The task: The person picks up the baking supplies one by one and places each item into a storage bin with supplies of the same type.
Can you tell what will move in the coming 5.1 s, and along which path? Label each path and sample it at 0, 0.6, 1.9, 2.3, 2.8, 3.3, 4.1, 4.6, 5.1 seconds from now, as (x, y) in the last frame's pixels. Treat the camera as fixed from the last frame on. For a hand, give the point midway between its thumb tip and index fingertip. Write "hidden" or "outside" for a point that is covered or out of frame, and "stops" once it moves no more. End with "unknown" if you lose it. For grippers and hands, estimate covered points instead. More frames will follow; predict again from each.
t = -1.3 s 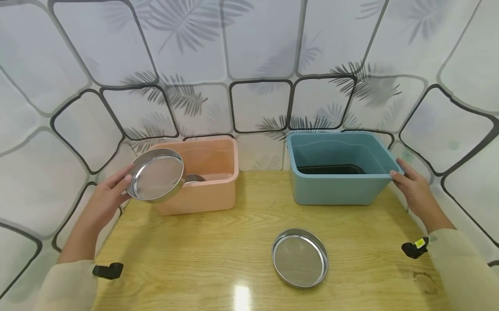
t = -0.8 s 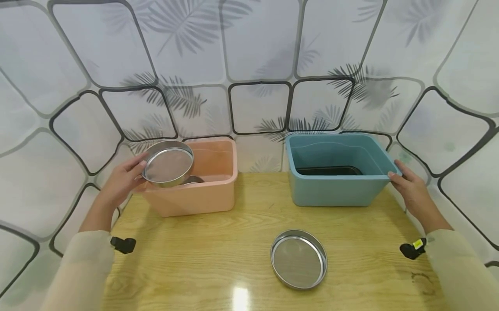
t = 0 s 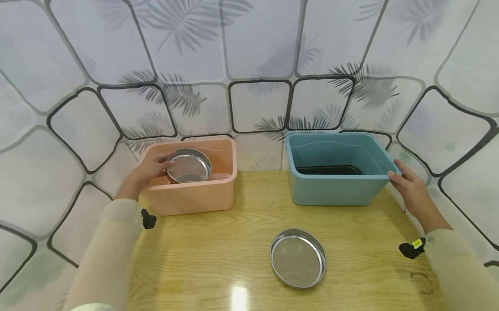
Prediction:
round metal sieve: (189, 167) (193, 172) (211, 174) stops
left hand: (175, 157) (183, 164) (185, 153) (191, 155) (205, 166) (222, 181) (249, 210) (261, 223) (277, 236)

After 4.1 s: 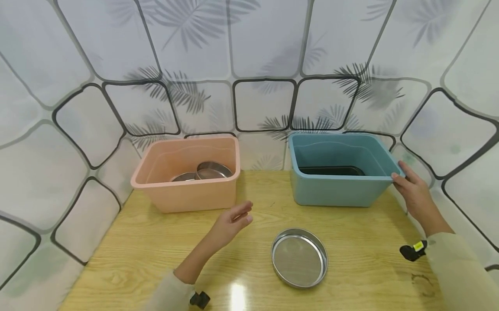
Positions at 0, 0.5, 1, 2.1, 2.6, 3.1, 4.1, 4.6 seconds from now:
round metal sieve: (299, 258) (299, 258) (299, 258) (299, 262) (293, 264) (290, 259) (270, 238) (267, 233)
left hand: (252, 209) (263, 222) (279, 235) (279, 239) (276, 237) (273, 231) (248, 224) (245, 219)

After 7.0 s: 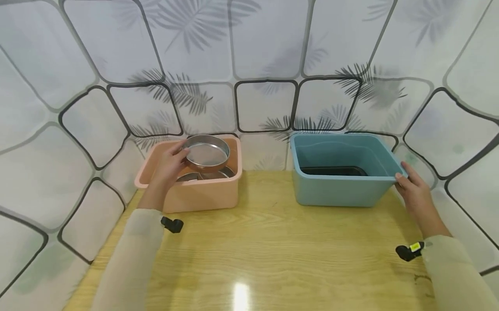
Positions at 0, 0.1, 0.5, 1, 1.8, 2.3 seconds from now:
round metal sieve: (207, 152) (208, 152) (211, 156) (214, 162) (219, 167) (221, 167)
left hand: (188, 143) (189, 144) (197, 145) (204, 150) (210, 157) (206, 152)

